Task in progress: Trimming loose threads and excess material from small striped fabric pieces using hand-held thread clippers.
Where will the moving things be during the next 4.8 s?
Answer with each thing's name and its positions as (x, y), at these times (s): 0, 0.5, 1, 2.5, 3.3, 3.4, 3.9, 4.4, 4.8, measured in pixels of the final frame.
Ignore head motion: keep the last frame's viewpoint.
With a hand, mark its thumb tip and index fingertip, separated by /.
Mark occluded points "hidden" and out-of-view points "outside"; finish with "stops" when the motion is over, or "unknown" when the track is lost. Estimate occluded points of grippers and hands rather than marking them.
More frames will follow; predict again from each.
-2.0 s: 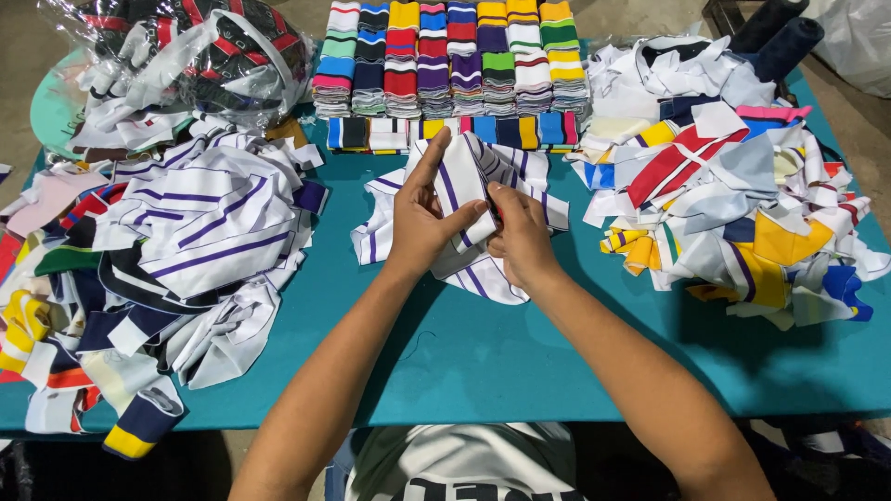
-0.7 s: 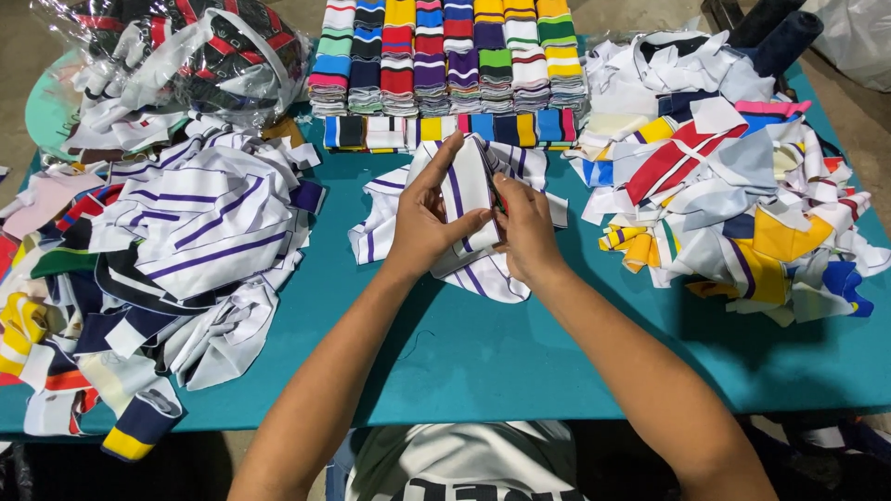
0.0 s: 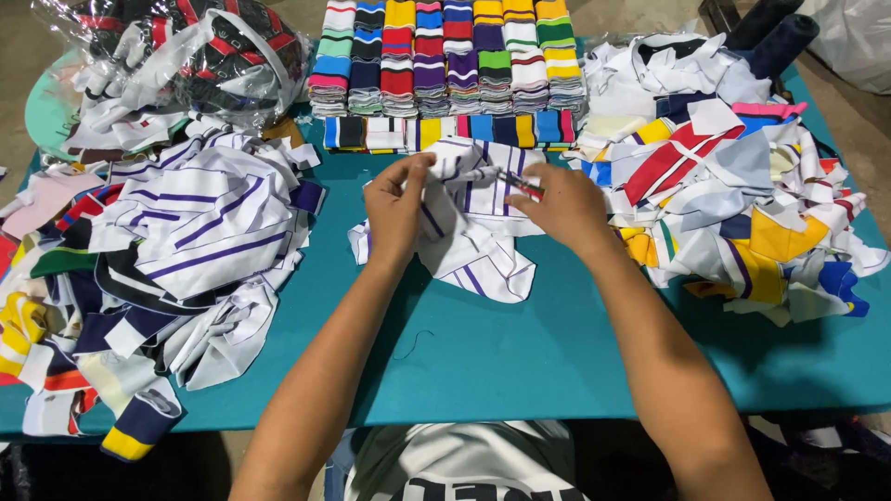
white fabric piece with purple stripes: (466, 216) (481, 192) (476, 221) (528, 105) (491, 214) (492, 216) (483, 216) (470, 202) (475, 195)
red-handled thread clippers: (522, 185) (648, 119) (540, 187) (678, 11) (545, 190) (535, 203) (491, 198) (482, 202) (482, 188)
left hand: (423, 157)/(432, 150) (416, 163)/(399, 110) (442, 214)/(440, 182) (531, 37)/(551, 9) (457, 212)/(450, 173) (454, 210)/(452, 169) (454, 211)/(462, 172) (449, 181)/(446, 141) (455, 173)/(447, 136)
right hand: (515, 196)/(526, 172) (621, 127)/(611, 124) (540, 204)/(543, 188) (653, 2)/(650, 20) (526, 217)/(534, 205) (524, 217)/(529, 210) (512, 193)/(505, 235) (490, 184)/(473, 220) (490, 175)/(472, 210)

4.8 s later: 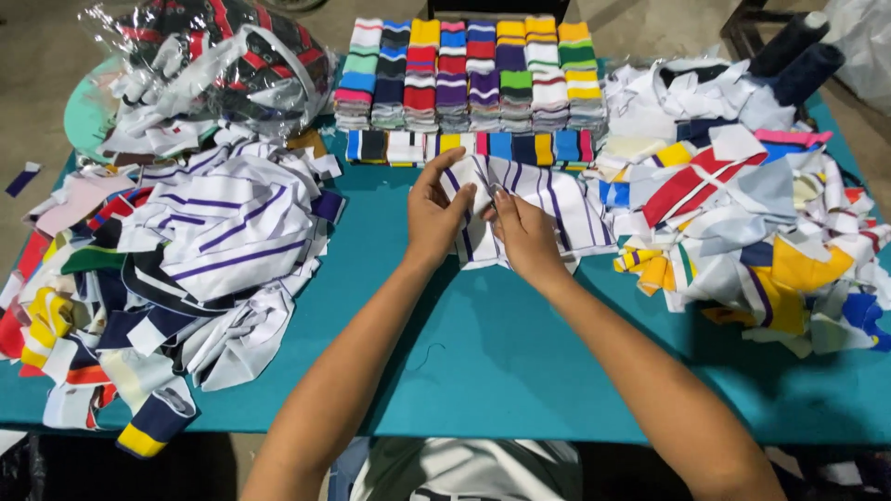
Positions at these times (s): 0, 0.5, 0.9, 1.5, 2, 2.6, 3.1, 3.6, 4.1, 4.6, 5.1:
red-handled thread clippers: (494, 199) (491, 201) (491, 202) (493, 201) (493, 200) (501, 216) (496, 209) stops
left hand: (468, 183)/(461, 147) (474, 189)/(453, 148) (474, 191)/(453, 147) (477, 194)/(457, 145) (479, 196)/(458, 144) (465, 193)/(444, 139) (473, 195)/(451, 141) (474, 197)/(453, 142) (471, 194)/(450, 141) (470, 196)/(449, 140) (476, 199)/(455, 140)
right hand: (502, 186)/(484, 220) (499, 197)/(485, 231) (500, 195)/(488, 228) (501, 195)/(489, 228) (500, 193)/(490, 226) (502, 206)/(484, 218) stops

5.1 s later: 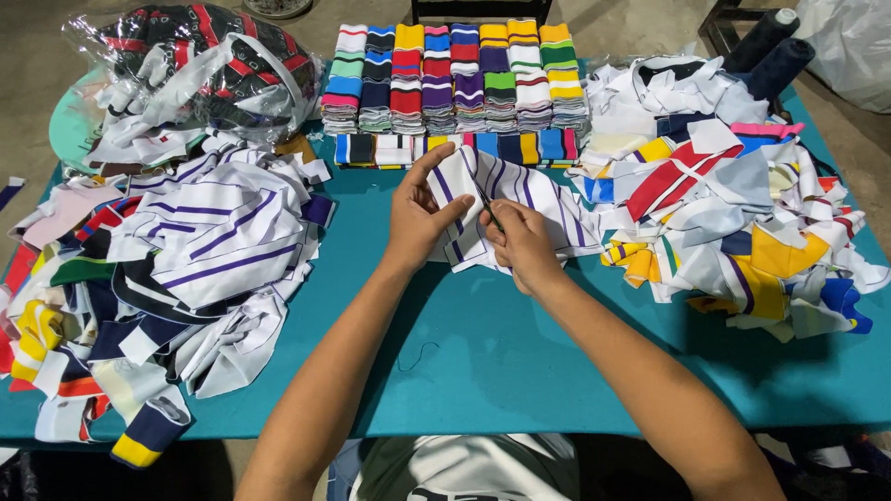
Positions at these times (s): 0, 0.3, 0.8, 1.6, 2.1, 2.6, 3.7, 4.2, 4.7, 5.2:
red-handled thread clippers: (490, 210) (490, 209) (494, 209) (498, 209) (499, 209) (499, 208) (505, 205) (506, 204) (507, 202) (502, 209)
left hand: (467, 201)/(445, 145) (469, 204)/(446, 145) (476, 206)/(455, 145) (485, 214)/(463, 146) (485, 216)/(462, 146) (487, 218)/(464, 147) (498, 225)/(482, 150) (499, 230)/(485, 154) (500, 234)/(487, 156) (483, 224)/(467, 156)
right hand: (493, 207)/(479, 221) (494, 206)/(480, 218) (495, 202)/(484, 220) (498, 199)/(494, 220) (498, 198)/(501, 221) (497, 198)/(500, 221) (502, 196)/(494, 216) (505, 191)/(498, 213) (506, 194)/(494, 211) (503, 197)/(491, 215)

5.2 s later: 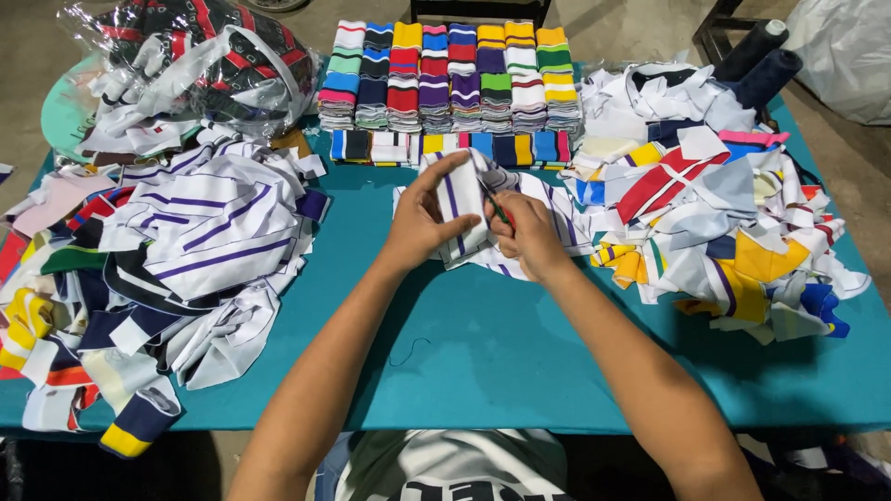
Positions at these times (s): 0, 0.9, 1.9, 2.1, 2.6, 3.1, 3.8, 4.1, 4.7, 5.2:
white fabric piece with purple stripes: (473, 206) (492, 216) (488, 188) (500, 193) (485, 215) (477, 227) stops
red-handled thread clippers: (497, 207) (575, 167) (577, 154) (584, 148) (558, 175) (523, 209) (555, 167) (528, 189) (514, 190) (513, 201)
left hand: (477, 222)/(463, 154) (411, 181)/(419, 154) (405, 172)/(410, 129) (431, 179)/(444, 142) (462, 201)/(448, 160) (458, 201)/(452, 169) (459, 205)/(467, 179) (447, 202)/(462, 174) (458, 213)/(470, 181) (472, 214)/(463, 165)
right hand: (498, 195)/(486, 213) (564, 163)/(554, 167) (543, 156)/(546, 144) (551, 141)/(557, 152) (527, 179)/(542, 164) (503, 229)/(501, 204) (531, 163)/(534, 169) (520, 195)/(527, 183) (524, 168)/(508, 202) (517, 163)/(507, 214)

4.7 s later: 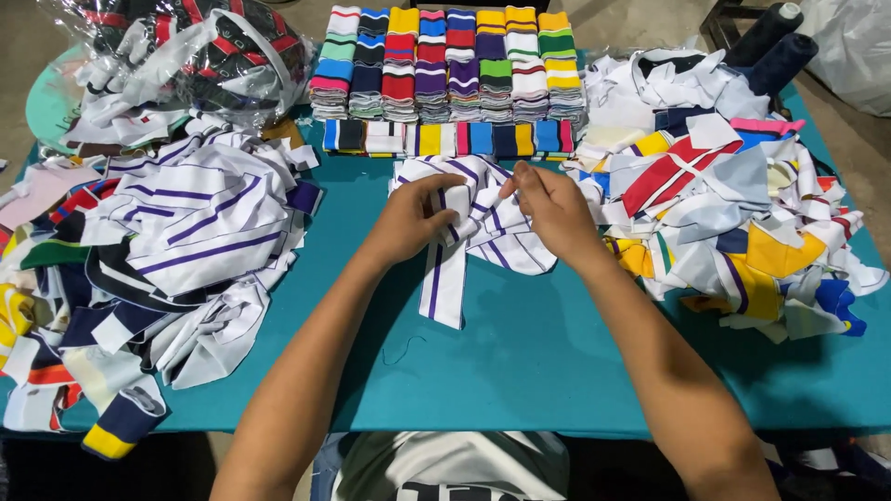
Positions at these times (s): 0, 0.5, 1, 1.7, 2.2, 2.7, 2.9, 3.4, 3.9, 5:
white fabric piece with purple stripes: (480, 220) (474, 220) (463, 218) (470, 218) (460, 218) (458, 207) (460, 207) (458, 201) stops
red-handled thread clippers: (510, 188) (509, 200) (495, 214) (513, 210) (497, 220) (478, 203) (480, 208) stops
left hand: (452, 213)/(464, 179) (466, 213)/(457, 162) (455, 194)/(437, 150) (461, 237)/(452, 174) (450, 195)/(432, 136) (455, 186)/(435, 127) (457, 188)/(436, 128) (465, 196)/(439, 130) (460, 194)/(428, 123) (465, 200)/(437, 126)
right hand: (521, 166)/(503, 201) (512, 160)/(502, 213) (492, 194)/(481, 221) (515, 206)/(490, 217) (501, 218)/(485, 232) (487, 209)/(468, 219) stops

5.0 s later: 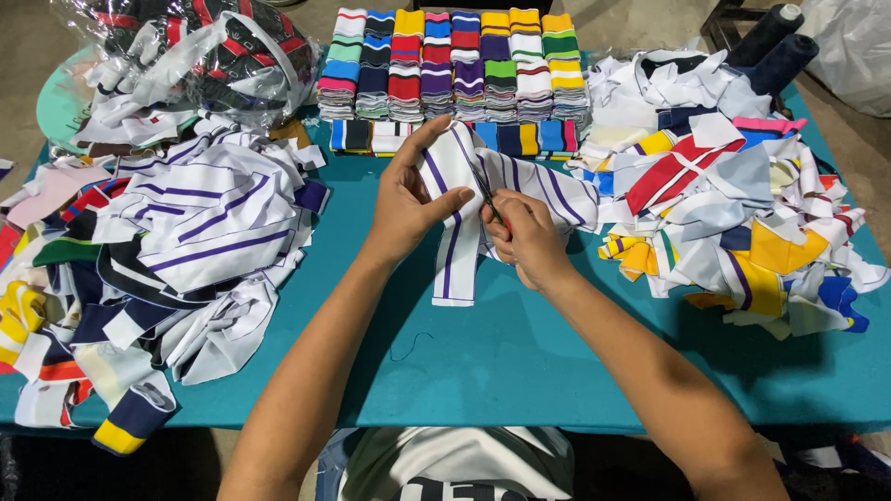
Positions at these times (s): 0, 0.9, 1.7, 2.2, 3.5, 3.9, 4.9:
left hand: (473, 195)/(446, 121) (481, 204)/(457, 125) (484, 212)/(467, 132) (491, 221)/(476, 134) stops
right hand: (493, 201)/(479, 215) (496, 198)/(491, 219) (500, 196)/(499, 216) stops

